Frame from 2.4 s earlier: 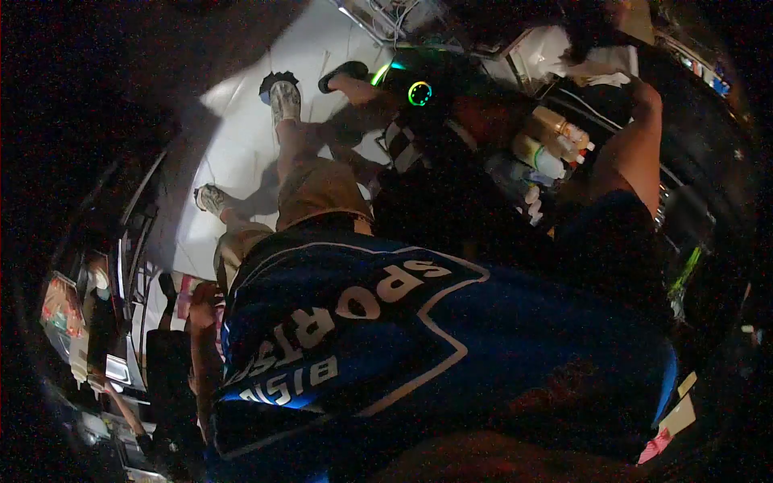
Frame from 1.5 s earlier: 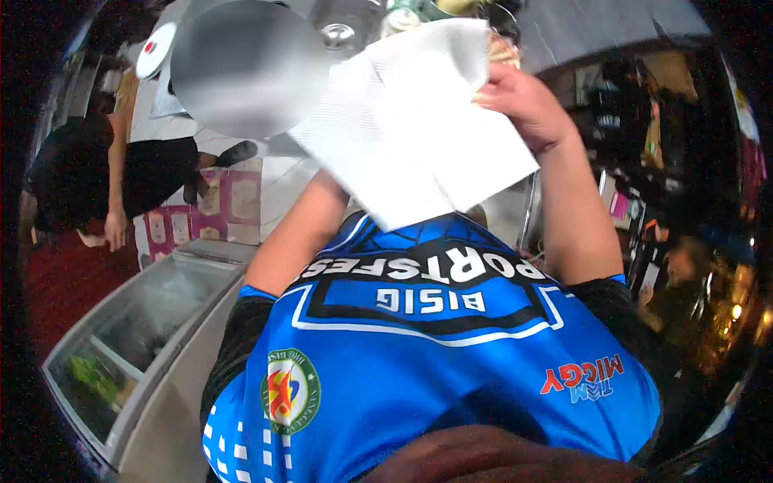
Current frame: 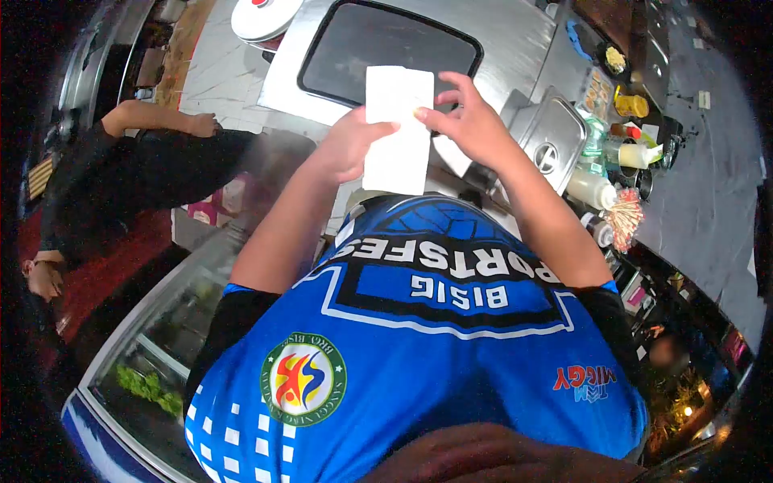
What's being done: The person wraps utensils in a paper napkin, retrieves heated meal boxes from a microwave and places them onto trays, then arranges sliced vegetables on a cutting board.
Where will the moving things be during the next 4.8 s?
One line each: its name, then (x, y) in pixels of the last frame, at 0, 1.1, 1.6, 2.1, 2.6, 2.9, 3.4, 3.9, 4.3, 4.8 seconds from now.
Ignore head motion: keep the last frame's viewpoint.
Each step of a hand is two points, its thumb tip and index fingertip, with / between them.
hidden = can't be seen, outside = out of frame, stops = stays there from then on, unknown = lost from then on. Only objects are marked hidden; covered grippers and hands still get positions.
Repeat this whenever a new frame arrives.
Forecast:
white paper napkin: (397, 128) (345, 26) (344, 28) (346, 20) (358, 29) stops
metal spoon: hidden hidden hidden hidden hidden hidden hidden (690, 219) (659, 207) (588, 163)
left hand: (396, 122)/(409, 110) (335, 22)/(340, 18) (328, 27)/(335, 19) (349, 50)/(346, 36) (353, 56)/(352, 41) (357, 61)/(353, 48) (363, 89)/(353, 77) (531, 85)/(523, 73) (656, 200)/(650, 204) (595, 165)/(589, 167)
right hand: (424, 112)/(441, 85) (352, 63)/(347, 59) (356, 50)/(355, 42) (362, 61)/(367, 46) (597, 175)/(588, 161) (662, 196)/(663, 195) (646, 172)/(646, 168) (696, 230)/(695, 223) (652, 246)/(659, 242) (653, 152)/(652, 143)

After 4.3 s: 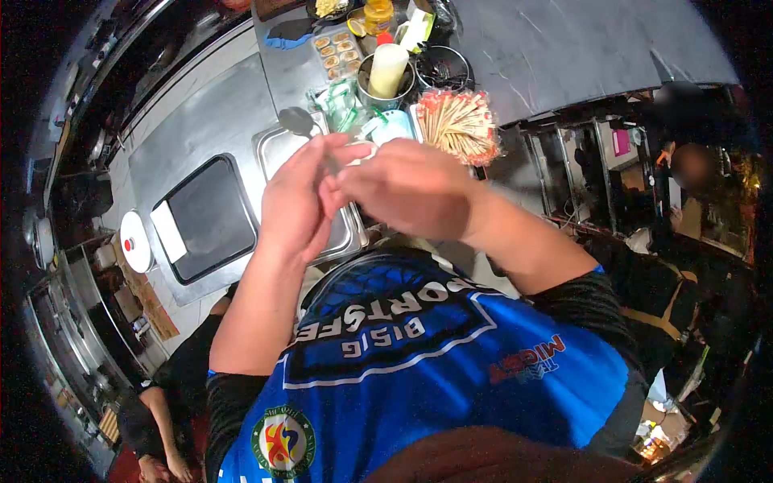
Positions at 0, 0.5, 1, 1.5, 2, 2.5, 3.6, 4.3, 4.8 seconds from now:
metal spoon: (321, 147) (252, 206) (236, 224) (232, 225) (232, 224) (230, 231) (195, 242) (225, 205) (260, 182)
metal spoon: hidden hidden hidden hidden hidden hidden (354, 93) (475, 90) (475, 69)
metal fork: hidden hidden hidden hidden hidden hidden (376, 68) (510, 103) (500, 79)
metal fork: hidden hidden hidden hidden hidden hidden (376, 68) (510, 103) (500, 79)
left hand: (319, 140)/(346, 139) (256, 201)/(270, 198) (238, 218)/(252, 215) (235, 221)/(246, 216) (232, 218)/(244, 214) (230, 226)/(243, 219) (196, 243)/(211, 239) (221, 207)/(233, 213) (256, 185)/(267, 195)
right hand: (371, 191)/(359, 182) (375, 50)/(380, 38) (372, 58)/(372, 53) (371, 83)/(370, 67) (364, 82)/(364, 73) (363, 65)/(370, 61) (399, 55)/(402, 53) (541, 113)/(545, 110) (524, 90)/(526, 84)

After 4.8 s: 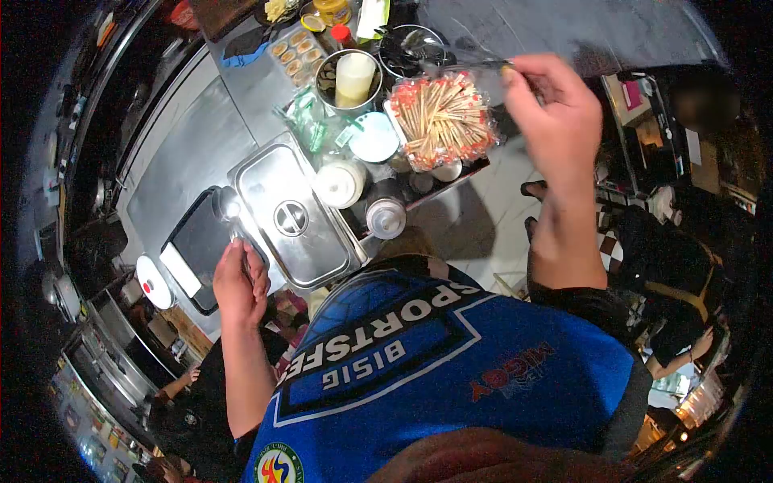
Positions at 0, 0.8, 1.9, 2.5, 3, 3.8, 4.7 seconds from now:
metal spoon: (237, 234) (232, 237) (230, 251) (181, 271) (160, 282) (345, 45) (172, 292)
metal spoon: (437, 58) hidden (392, 40) (167, 274) (178, 285) (349, 88) hidden
metal fork: (473, 64) hidden (411, 24) (177, 271) (193, 338) (424, 289) (183, 289)
metal fork: (473, 64) hidden (411, 24) (177, 268) (193, 338) (424, 289) (183, 289)
left hand: (233, 238)/(247, 245) (231, 241)/(245, 246) (229, 253)/(242, 259) (179, 262)/(200, 256) (179, 283)/(179, 280) (361, 59)/(360, 67) (172, 293)/(180, 292)
right hand: (508, 74)/(510, 65) (392, 40)/(385, 29) outside (218, 290)/(191, 289) (218, 346)/(194, 347) (441, 307)/(446, 293) (184, 283)/(186, 280)

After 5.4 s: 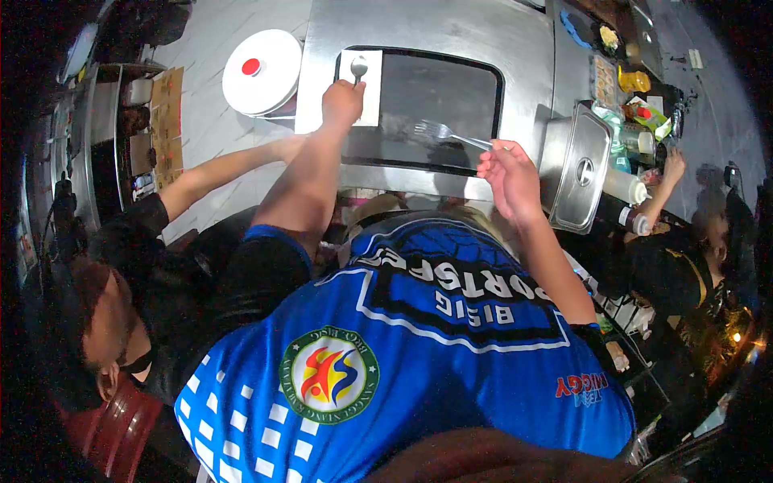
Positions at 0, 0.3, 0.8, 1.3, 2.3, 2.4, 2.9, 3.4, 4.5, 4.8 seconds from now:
metal fork: (460, 138) (458, 137) (446, 126) (440, 139) (403, 143) (408, 139) (411, 126) (407, 124) (357, 90) (358, 89)
metal fork: (460, 138) (457, 137) (446, 127) (439, 140) (401, 144) (406, 141) (410, 127) (409, 124) (385, 92) (382, 92)
left hand: (365, 83)/(357, 94) (363, 85)/(350, 88) (424, 134)/(428, 131) (431, 124)/(439, 124) (403, 136)/(409, 132) (409, 137)/(415, 132) (415, 122)/(421, 122) (407, 123)/(411, 123) (359, 93)/(350, 83) (359, 94)/(352, 79)
right hand: (499, 140)/(493, 141) (498, 141)/(493, 141) (487, 135)/(481, 134) (462, 147)/(457, 145) (440, 160)/(445, 156) (439, 153)/(445, 150) (432, 158)/(441, 157) (416, 159)/(423, 151) (378, 117)/(386, 110) (382, 116)/(387, 105)

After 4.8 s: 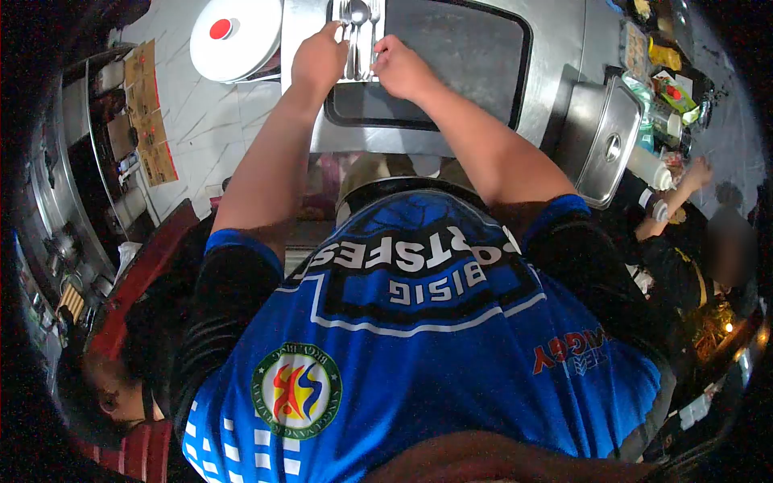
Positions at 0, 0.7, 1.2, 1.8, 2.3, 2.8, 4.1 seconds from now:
left hand: (346, 39)/(337, 23) (352, 45)/(347, 26) (360, 54)/(354, 32) (361, 58)/(359, 30) (368, 61)/(368, 31) (364, 67)/(350, 43) (593, 365)/(592, 325)
right hand: (373, 63)/(379, 50) (378, 64)/(382, 47) (382, 79)/(377, 68) (404, 104)/(402, 100) (464, 168)/(463, 164) (495, 251)/(469, 226) (632, 312)/(628, 290)

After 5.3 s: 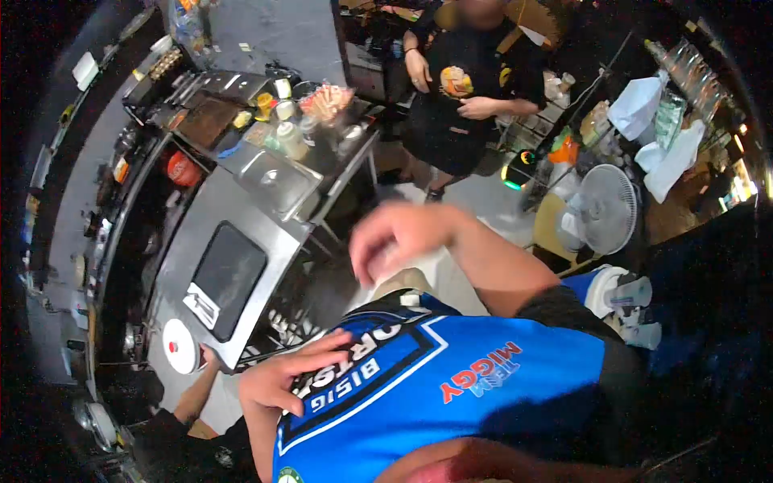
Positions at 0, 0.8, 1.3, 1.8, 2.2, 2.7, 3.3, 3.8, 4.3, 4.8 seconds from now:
left hand: (302, 416)/(346, 351) (357, 288)/(360, 294) (369, 334)/(361, 334) (335, 293)/(331, 292) (287, 366)/(285, 361) (212, 344)/(219, 353) (308, 420)/(320, 423) (331, 455)/(345, 455) outside outside
right hand: (385, 261)/(358, 251) (308, 177)/(300, 139) (464, 252)/(463, 253) (433, 233)/(443, 237) (398, 277)/(407, 275) (344, 280)/(350, 272) (268, 365)/(273, 358) (280, 436)/(281, 428) outside/(238, 480) (235, 466)/(237, 462)

